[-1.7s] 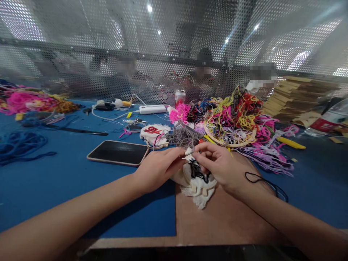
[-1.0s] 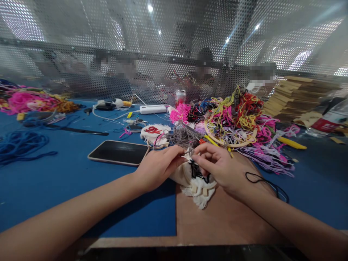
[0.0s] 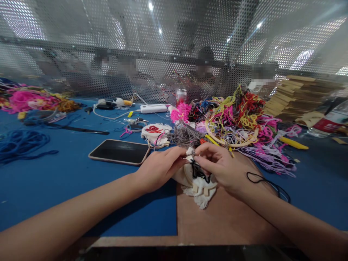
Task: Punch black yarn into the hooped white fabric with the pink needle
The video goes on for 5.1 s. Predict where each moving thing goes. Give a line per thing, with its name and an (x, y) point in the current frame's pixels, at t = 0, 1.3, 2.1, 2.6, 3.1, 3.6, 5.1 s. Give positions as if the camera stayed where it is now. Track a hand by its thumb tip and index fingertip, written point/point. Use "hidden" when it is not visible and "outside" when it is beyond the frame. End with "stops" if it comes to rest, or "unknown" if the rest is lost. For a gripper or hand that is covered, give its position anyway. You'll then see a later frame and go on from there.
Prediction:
pink punch needle: hidden hidden (172, 150) (173, 152) (175, 158) (174, 156) (140, 143)
left hand: (185, 159)/(185, 158) (180, 150)/(178, 155) (187, 150)/(182, 157) (189, 155)/(186, 159) (192, 164)/(186, 169) (190, 161)/(186, 165) (152, 122)/(143, 126)
right hand: (195, 158)/(196, 157) (195, 152)/(196, 153) (192, 160)/(189, 157) (195, 152)/(195, 158) (208, 140)/(210, 144) (232, 122)/(226, 122) (230, 123)/(229, 126)

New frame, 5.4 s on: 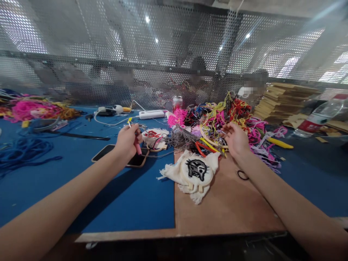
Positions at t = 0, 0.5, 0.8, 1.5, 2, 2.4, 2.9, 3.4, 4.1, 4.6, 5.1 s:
pink punch needle: (137, 145) (142, 147) (142, 144) (146, 143) (161, 145) (170, 150) (170, 139) (162, 135) (167, 139) (177, 146) (175, 144)
left hand: (142, 126)/(136, 129) (154, 127)/(149, 131) (144, 125)/(149, 127) (151, 129)/(152, 118) (163, 130)/(162, 114) (166, 133)/(168, 119) (162, 129)/(161, 124) (153, 125)/(151, 121) (158, 130)/(157, 126) (168, 137)/(166, 132) (165, 135)/(164, 131)
right hand: (229, 123)/(229, 127) (217, 125)/(214, 128) (220, 122)/(213, 128) (213, 128)/(211, 129) (202, 139)/(194, 141) (188, 173)/(177, 149) (192, 150)/(188, 148) (198, 149)/(193, 151) (204, 146)/(198, 141) (193, 152)/(198, 159) (203, 152)/(205, 156)

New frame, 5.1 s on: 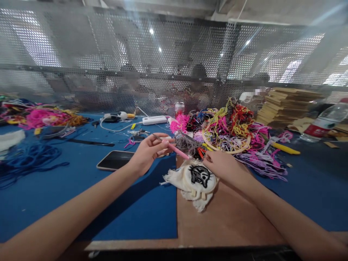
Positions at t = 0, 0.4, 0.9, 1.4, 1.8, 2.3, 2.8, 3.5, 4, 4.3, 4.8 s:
pink punch needle: (177, 151) (180, 153) (180, 152) (179, 152) (177, 148) (189, 156) (255, 122) (200, 154) (210, 149) (212, 148) (213, 151)
hooped white fabric with black cat design: (196, 179) (196, 179) (196, 179) (196, 179) (196, 179) (196, 179) (198, 179) (194, 182) (193, 181) (192, 176) (191, 174)
left hand: (168, 142)/(167, 137) (170, 144)/(169, 137) (169, 144)/(169, 138) (169, 143)/(168, 138) (168, 143)/(167, 136) (183, 170)/(195, 160) (188, 173)/(184, 169) (189, 176)/(182, 172) (192, 170)/(188, 164) (190, 169)/(188, 161) (187, 166)/(186, 161)
right hand: (206, 158)/(208, 162) (191, 165)/(185, 160) (200, 158)/(204, 164) (203, 156)/(202, 159) (198, 150)/(194, 150) (192, 155)/(192, 169) (249, 115)/(244, 124) (195, 147)/(198, 159) (205, 145)/(204, 153) (200, 153)/(203, 152) (200, 157)/(199, 156)

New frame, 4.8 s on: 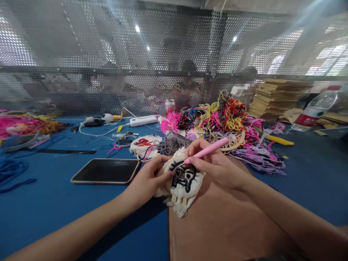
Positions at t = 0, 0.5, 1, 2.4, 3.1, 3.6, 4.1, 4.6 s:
pink punch needle: (206, 152) (204, 153) (203, 161) (194, 162) (193, 160) (191, 163) stops
hooped white fabric with black cat design: (183, 179) (182, 180) (180, 181) (177, 183) (175, 180) (175, 186) stops
left hand: (177, 172)/(176, 165) (177, 172)/(175, 166) (177, 172)/(176, 166) (167, 157)/(171, 160) (166, 164)/(166, 173) (175, 181)/(181, 169) (169, 171)/(178, 169) (170, 172)/(177, 170)
right hand: (191, 161)/(190, 159) (190, 163)/(191, 161) (189, 168)/(188, 167) (184, 168)/(181, 169) (184, 167)/(181, 168) (181, 170)/(178, 169) stops

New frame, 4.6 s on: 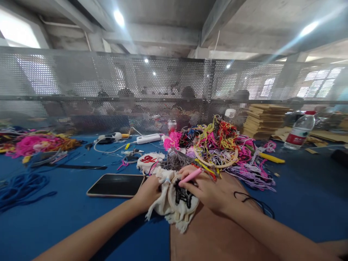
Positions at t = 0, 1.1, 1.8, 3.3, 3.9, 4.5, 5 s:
pink punch needle: (190, 177) (191, 180) (190, 184) (192, 192) (196, 173) (191, 182) (191, 189)
right hand: (183, 184)/(181, 183) (184, 186)/(179, 186) (183, 189)/(179, 188) (185, 189)/(180, 190) (188, 180)/(185, 180) (186, 190)/(182, 186) (185, 191)/(181, 188)

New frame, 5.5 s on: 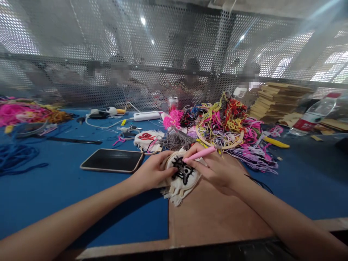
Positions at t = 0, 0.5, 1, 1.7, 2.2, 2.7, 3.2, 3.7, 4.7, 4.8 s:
pink punch needle: (200, 154) (201, 153) (196, 161) (200, 156) (206, 154) (195, 159) (200, 156) (204, 154) stops

